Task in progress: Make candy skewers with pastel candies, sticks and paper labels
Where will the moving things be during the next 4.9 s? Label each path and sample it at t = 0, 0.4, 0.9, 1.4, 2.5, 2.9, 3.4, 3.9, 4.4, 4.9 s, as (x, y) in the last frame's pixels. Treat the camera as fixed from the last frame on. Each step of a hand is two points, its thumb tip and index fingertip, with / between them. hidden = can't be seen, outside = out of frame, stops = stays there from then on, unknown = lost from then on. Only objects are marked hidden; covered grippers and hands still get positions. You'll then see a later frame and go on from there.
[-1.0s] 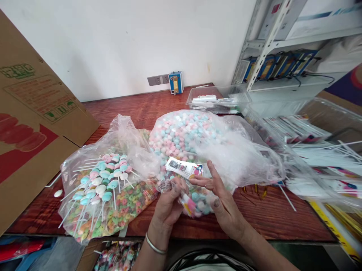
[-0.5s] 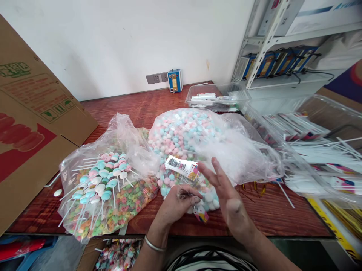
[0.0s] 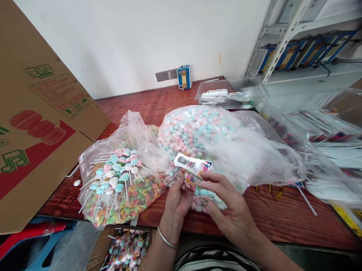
clear printed candy wrapper: (182, 179) (185, 181) (163, 188) (104, 235) (154, 185) (170, 178) (186, 172) (192, 172) (197, 174) (197, 173)
left hand: (183, 172)/(184, 171) (186, 179)/(185, 177) (164, 185)/(163, 186) (97, 234)/(96, 235) (162, 180)/(160, 180) (175, 174)/(174, 176) (193, 169)/(191, 169) (197, 164)/(197, 166) (199, 164)/(202, 167) (193, 164)/(203, 173)
right hand: (204, 197)/(198, 186) (195, 191)/(193, 181) (182, 192)/(173, 182) (135, 168)/(138, 170) unknown

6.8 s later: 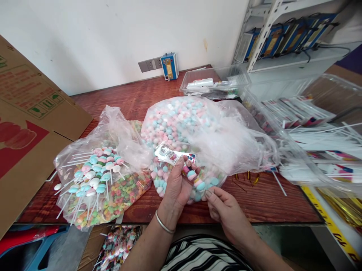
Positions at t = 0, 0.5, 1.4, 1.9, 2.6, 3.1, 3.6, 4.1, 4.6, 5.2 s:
clear printed candy wrapper: (179, 163) (183, 164) (184, 164) (182, 164) (184, 166) (183, 166) (183, 167) (184, 163) (187, 156) (193, 161)
pastel candy skewer: (193, 177) (192, 173) (193, 170) (189, 170) (189, 171) (188, 170) (187, 171) (186, 166) (190, 160) (195, 164)
left hand: (184, 158)/(186, 158) (192, 163)/(196, 163) (191, 160)/(196, 164) (187, 156)/(190, 159) (176, 151)/(181, 154) (177, 152)/(182, 154) (179, 151)/(181, 155) (182, 153)/(186, 156) (198, 156)/(201, 162) (192, 154)/(199, 153)
right hand: (206, 191)/(206, 203) (208, 187)/(208, 196) (207, 186)/(206, 193) (207, 192)/(202, 193) (206, 193)/(203, 192) (204, 190)/(200, 194) (203, 195)/(198, 190) (203, 183)/(201, 196) (204, 183)/(199, 188) (208, 182)/(208, 193)

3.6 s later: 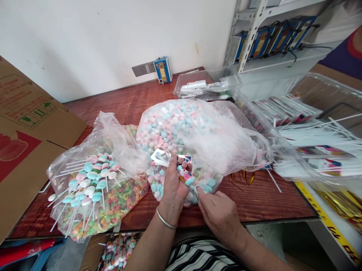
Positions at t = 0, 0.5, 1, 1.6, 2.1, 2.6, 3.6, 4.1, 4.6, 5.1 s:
clear printed candy wrapper: (179, 170) (179, 166) (182, 159) (188, 164) (185, 167) (189, 163) (196, 163) (197, 160) (187, 160) (192, 163)
pastel candy skewer: (183, 173) (182, 169) (185, 163) (190, 167) (187, 170) (190, 166) (197, 167) (197, 164) (190, 164) (193, 165)
left hand: (174, 154)/(177, 158) (177, 156)/(181, 159) (192, 159)/(196, 164) (187, 157)/(193, 155) (183, 155)/(189, 153) (190, 160)/(195, 164) (207, 175)/(200, 159) (202, 170)/(193, 157) (202, 170)/(202, 163) (205, 174)/(215, 171)
right hand: (200, 197)/(194, 192) (199, 185)/(197, 198) (200, 184)/(196, 190) (204, 183)/(204, 195) (206, 188)/(205, 199) (202, 186)/(200, 197) (208, 175)/(206, 180) (204, 179)/(201, 183) (206, 185)/(203, 189) (206, 188)/(203, 196)

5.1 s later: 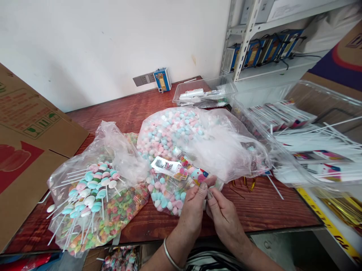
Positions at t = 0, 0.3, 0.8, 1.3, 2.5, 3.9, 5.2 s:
clear printed candy wrapper: (191, 170) (192, 168) (189, 174) (188, 173) (189, 171) (204, 177) (195, 168)
pastel candy skewer: (193, 172) (193, 171) (191, 176) (189, 175) (189, 174) (201, 179) (193, 171)
left hand: (205, 181)/(215, 178) (201, 183)/(206, 176) (202, 184)/(203, 184) (194, 179)/(196, 177) (196, 187)/(198, 190) (187, 192)/(191, 185) (189, 187)/(193, 183)
right hand: (206, 196)/(204, 204) (207, 193)/(202, 198) (208, 195)/(204, 200) (203, 195)/(199, 192) (234, 194)/(230, 192) (195, 194)/(198, 202) (190, 188)/(195, 192)

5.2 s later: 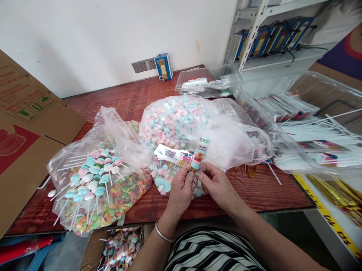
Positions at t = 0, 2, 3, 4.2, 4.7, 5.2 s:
clear printed candy wrapper: (200, 154) (191, 213) hidden hidden hidden hidden
pastel candy skewer: (199, 157) (191, 214) hidden hidden hidden hidden
clear printed candy wrapper: hidden hidden (172, 156) (175, 163) (169, 164) (169, 166)
left hand: (194, 172)/(198, 169) (148, 182)/(195, 187) (157, 229)/(161, 211) (174, 158)/(177, 158) (165, 159)/(168, 162) (167, 160)/(166, 159)
right hand: (195, 172)/(199, 176) (200, 186)/(199, 191) (186, 153)/(185, 155) (188, 159)/(193, 170) (193, 161)/(188, 159) (184, 167)/(180, 166)

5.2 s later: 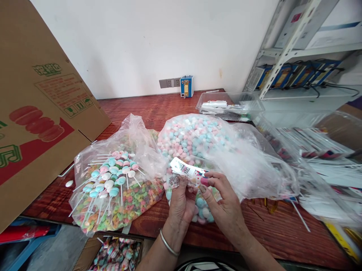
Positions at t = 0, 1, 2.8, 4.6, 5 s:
clear printed candy wrapper: (187, 181) (191, 183) (83, 238) (156, 186) (170, 178)
left hand: (185, 175)/(184, 173) (194, 179)/(195, 178) (77, 230)/(84, 236) (160, 181)/(159, 183) (171, 173)/(172, 173)
right hand: (204, 186)/(200, 184) (203, 194)/(199, 191) (128, 151)/(130, 146) (221, 213)/(220, 217) (222, 217)/(217, 213)

